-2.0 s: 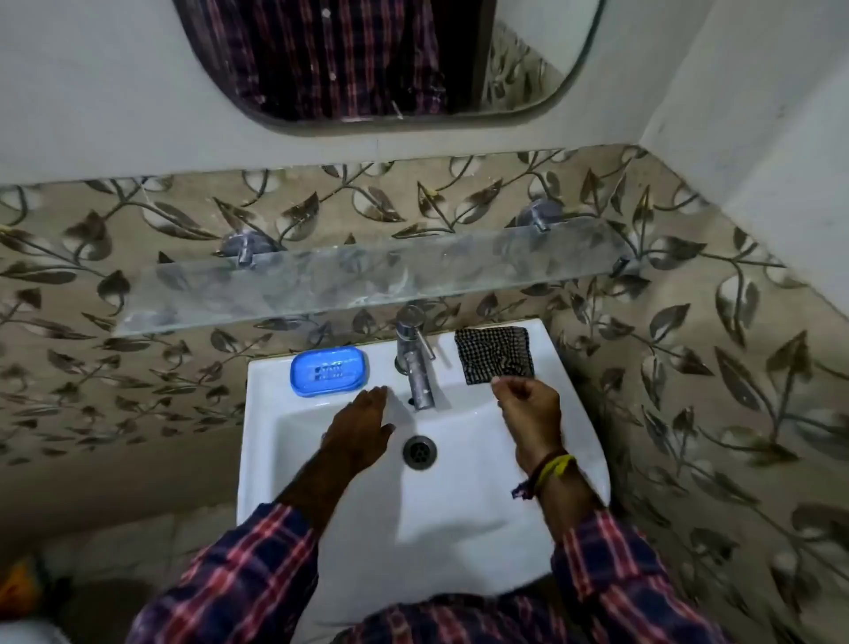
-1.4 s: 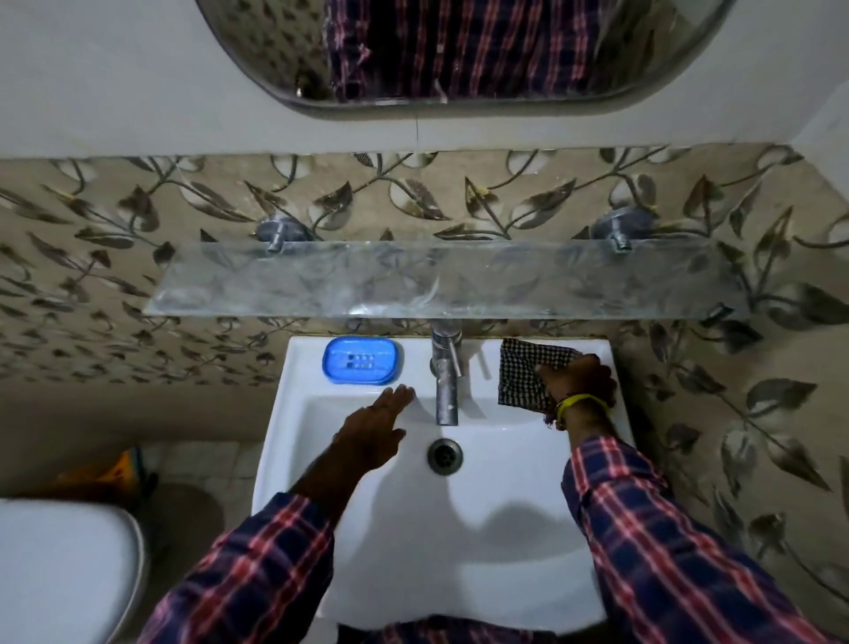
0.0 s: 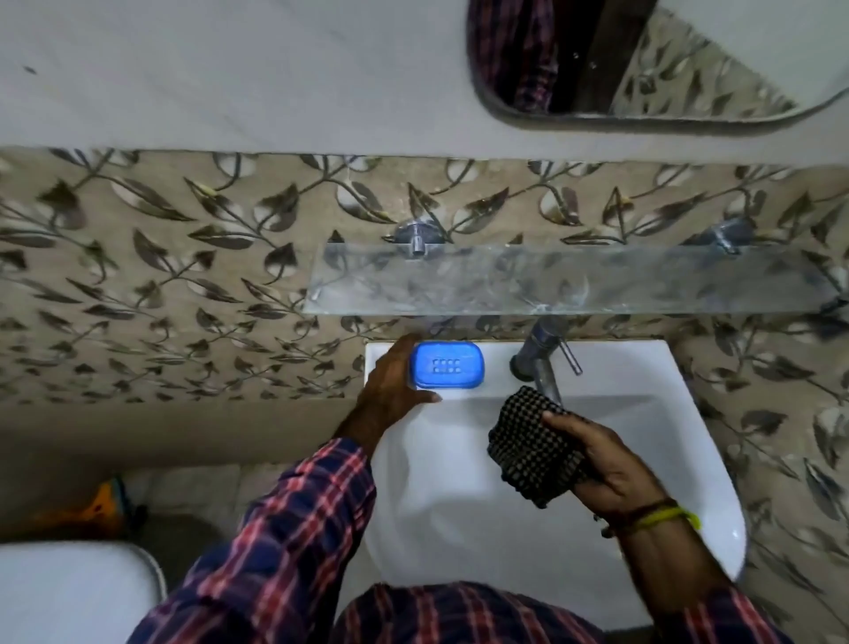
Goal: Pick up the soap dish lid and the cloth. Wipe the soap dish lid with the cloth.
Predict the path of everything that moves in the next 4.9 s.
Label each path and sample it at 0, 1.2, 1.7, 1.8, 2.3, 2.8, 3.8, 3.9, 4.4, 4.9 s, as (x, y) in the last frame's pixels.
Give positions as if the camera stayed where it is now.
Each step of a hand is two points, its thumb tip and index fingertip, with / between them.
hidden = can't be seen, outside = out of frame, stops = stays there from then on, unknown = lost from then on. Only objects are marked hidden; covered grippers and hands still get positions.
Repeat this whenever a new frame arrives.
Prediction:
blue plastic soap dish lid: (447, 365) (475, 389) (501, 453) (504, 451) (564, 409) (572, 400) (590, 388) (594, 380) (598, 387) (608, 377)
black and white checkered cloth: (536, 446) (580, 431) (631, 466) (654, 461) (706, 422) (679, 412) (672, 452) (672, 454) (679, 465) (681, 473)
left hand: (440, 404)/(415, 341) (475, 426)/(440, 358) (509, 487)/(476, 419) (518, 458)/(509, 414) (562, 384)/(574, 343) (565, 359)/(595, 335) (618, 377)/(618, 351) (624, 360)/(623, 337) (612, 354)/(627, 331) (623, 339)/(637, 317)
right hand: (543, 417)/(524, 412) (586, 409)/(571, 403) (627, 429)/(621, 413) (641, 428)/(641, 414) (684, 386)/(703, 382) (654, 381)/(655, 365) (652, 396)/(637, 382) (648, 403)/(634, 386) (638, 415)/(627, 419) (631, 423)/(629, 422)

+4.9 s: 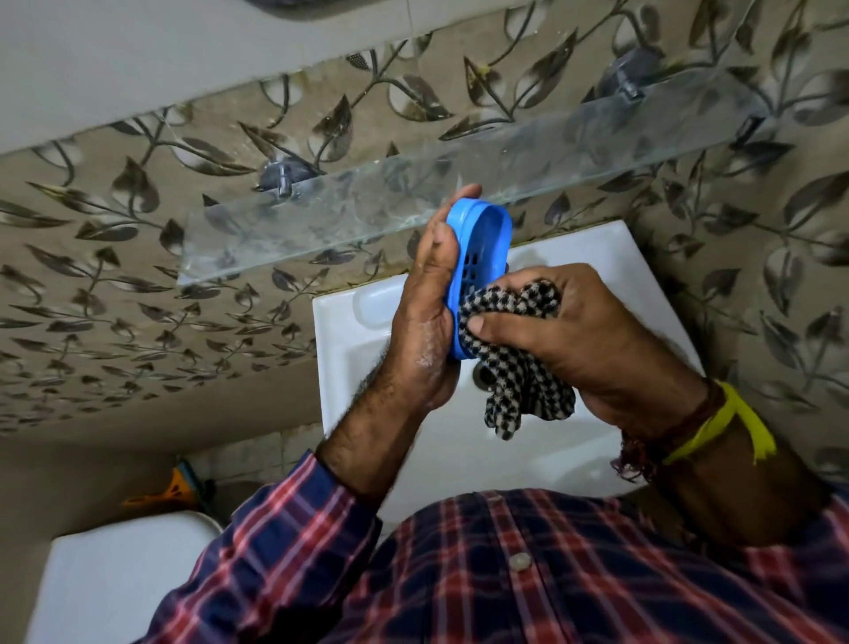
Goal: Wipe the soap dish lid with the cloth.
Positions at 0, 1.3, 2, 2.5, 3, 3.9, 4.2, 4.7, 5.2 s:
blue plastic soap dish lid: (478, 275) (466, 285) (465, 294) (449, 291) (453, 291) (453, 287) (451, 275) (471, 318) (452, 309)
black and white checkered cloth: (517, 356) (525, 339) (519, 338) (500, 351) (498, 347) (499, 363) (503, 348) (524, 354) (511, 361)
left hand: (452, 231)/(482, 203) (447, 235)/(446, 205) (456, 284)/(465, 246) (428, 258)/(457, 237) (432, 232)/(476, 240) (413, 203)/(484, 224) (385, 186)/(472, 215) (466, 326)/(476, 246) (414, 290)/(451, 235)
right hand: (473, 318)/(471, 317) (479, 303)/(484, 311) (486, 281)/(463, 287) (463, 310)/(451, 307) (456, 308)/(453, 306) (451, 360)/(459, 357) (455, 333)/(468, 335) (478, 293)/(454, 289) (460, 318)/(455, 328)

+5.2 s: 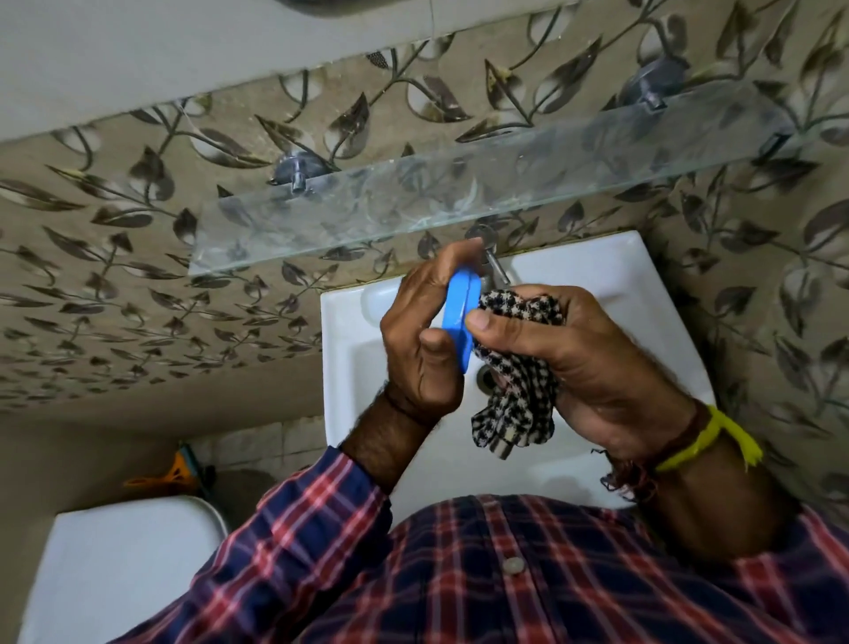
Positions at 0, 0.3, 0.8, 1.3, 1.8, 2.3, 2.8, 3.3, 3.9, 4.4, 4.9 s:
blue plastic soap dish lid: (460, 316) (477, 304) (471, 314) (476, 336) (474, 345) (463, 324) (465, 325) (461, 319) (450, 316) (462, 338) (463, 338)
black and white checkered cloth: (517, 372) (522, 354) (496, 360) (515, 309) (481, 332) (466, 369) (471, 377) (491, 373) (483, 364) (475, 313) (474, 313)
left hand: (424, 295)/(464, 241) (456, 270)/(463, 216) (408, 259)/(497, 248) (447, 271)/(506, 270) (429, 280)/(505, 280) (418, 268)/(490, 263) (417, 262)/(492, 263) (412, 251)/(492, 256) (398, 252)/(477, 255) (421, 269)/(496, 278) (423, 265)/(495, 270)
right hand: (468, 325)/(463, 334) (483, 300)/(466, 297) (461, 351)/(456, 347) (492, 309)/(494, 272) (479, 330)/(458, 294) (473, 366)/(448, 342) (479, 379)/(450, 357) (520, 369)/(489, 359) (498, 368)/(473, 342) (479, 309)/(478, 292) (489, 315)/(483, 289)

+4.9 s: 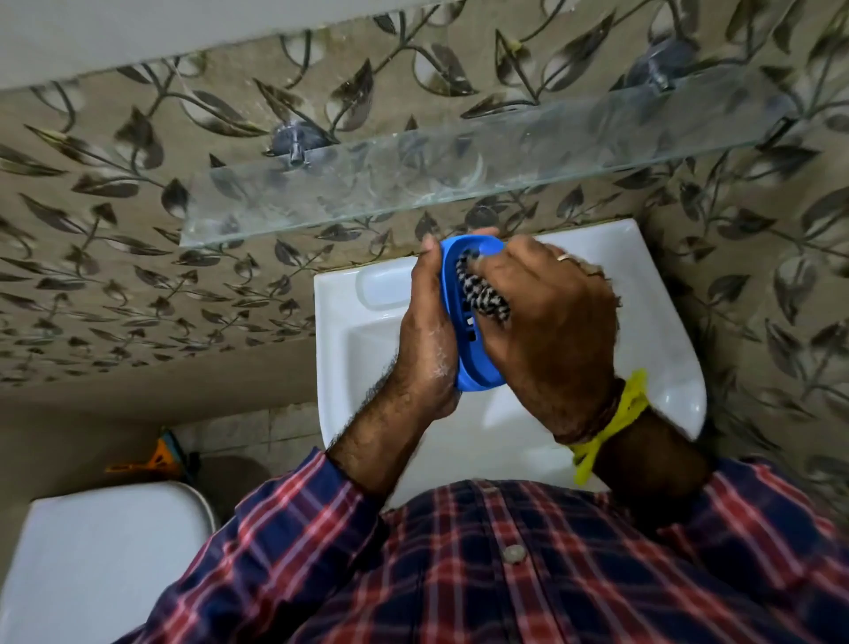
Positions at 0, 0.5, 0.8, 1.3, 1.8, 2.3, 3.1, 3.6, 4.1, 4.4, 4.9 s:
blue plastic soap dish lid: (468, 316) (471, 314) (473, 307) (464, 302) (467, 305) (456, 285) (454, 275) (436, 291) (450, 289) (408, 263) (459, 322)
black and white checkered cloth: (480, 289) (488, 285) (515, 268) (483, 294) (490, 293) (504, 348) (583, 331) (522, 315) (548, 318) (542, 359) (474, 290)
left hand: (430, 239)/(502, 247) (433, 237)/(496, 246) (426, 232)/(496, 242) (424, 228)/(486, 234) (420, 233)/(474, 230) (418, 220)/(479, 210) (432, 207)/(471, 198) (424, 261)/(424, 244) (438, 262)/(438, 246) (393, 236)/(389, 221) (470, 281)/(464, 266)
right hand: (495, 292)/(490, 266) (506, 290)/(503, 261) (512, 277)/(516, 232) (497, 305)/(480, 255) (516, 303)/(490, 266) (513, 360)/(460, 329) (572, 309)/(569, 279) (518, 315)/(494, 287) (493, 342)/(455, 357) (562, 355)/(525, 343) (494, 285)/(458, 242)

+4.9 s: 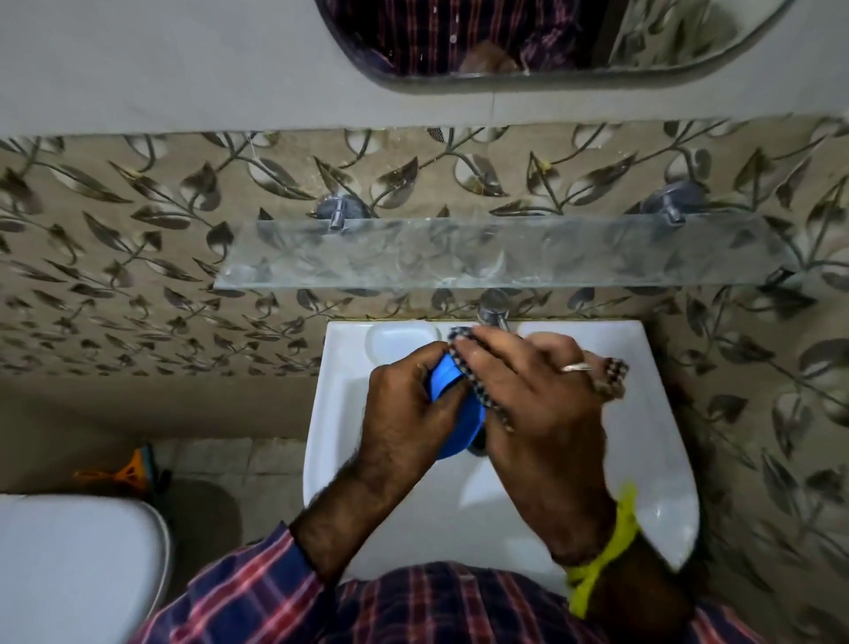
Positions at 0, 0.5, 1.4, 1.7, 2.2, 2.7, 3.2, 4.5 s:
blue plastic soap dish lid: (459, 405) (429, 408) (457, 408) (449, 393) (451, 393) (453, 391) (445, 385) (467, 380)
black and white checkered cloth: (478, 378) (450, 396) (496, 373) (511, 393) (500, 386) (500, 381) (492, 366) (531, 361)
left hand: (475, 367)/(472, 351) (433, 373)/(437, 359) (468, 377)/(469, 371) (453, 364)/(453, 351) (444, 381)/(437, 354) (471, 369)/(450, 368) (465, 353)/(453, 345) (471, 348)/(472, 337)
right hand: (497, 376)/(470, 332) (481, 391)/(439, 340) (496, 373)/(478, 321) (493, 388)/(495, 346) (513, 386)/(491, 339) (510, 380)/(497, 332) (495, 359)/(486, 314) (524, 363)/(520, 318)

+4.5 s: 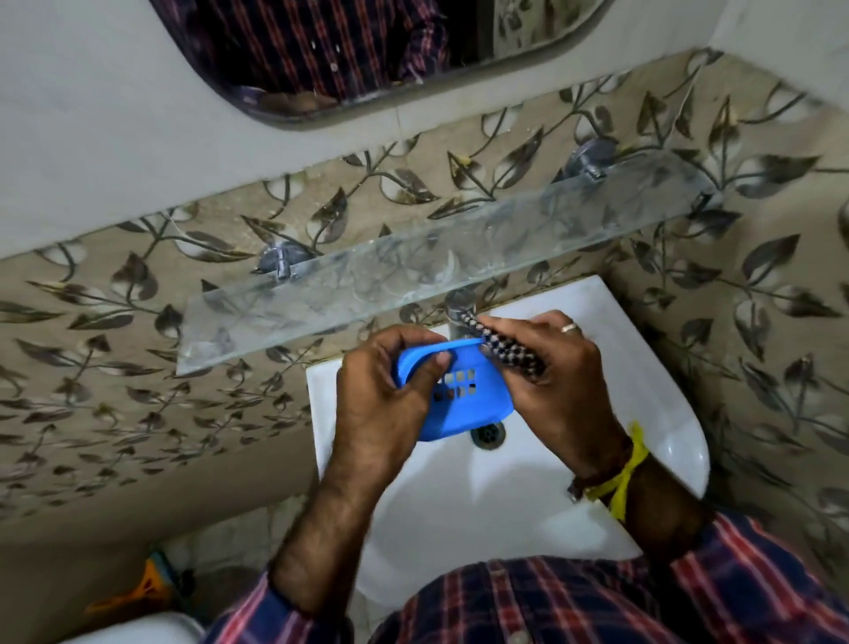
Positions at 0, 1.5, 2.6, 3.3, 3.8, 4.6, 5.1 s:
blue plastic soap dish lid: (455, 388) (461, 388) (455, 382) (425, 367) (446, 397) stops
black and white checkered cloth: (508, 349) (476, 362) (463, 411) (462, 454) (459, 397) (462, 379) (481, 378)
left hand: (449, 355)/(446, 346) (408, 348)/(478, 343) (415, 344)/(484, 354) (371, 328)/(452, 334) (413, 346)/(476, 356) (403, 350)/(456, 355) (405, 347)/(456, 354)
right hand: (503, 352)/(486, 312) (486, 359)/(463, 331) (483, 403)/(446, 386) (469, 428)/(441, 426) (472, 393)/(449, 367) (466, 386)/(451, 358) (476, 384)/(468, 365)

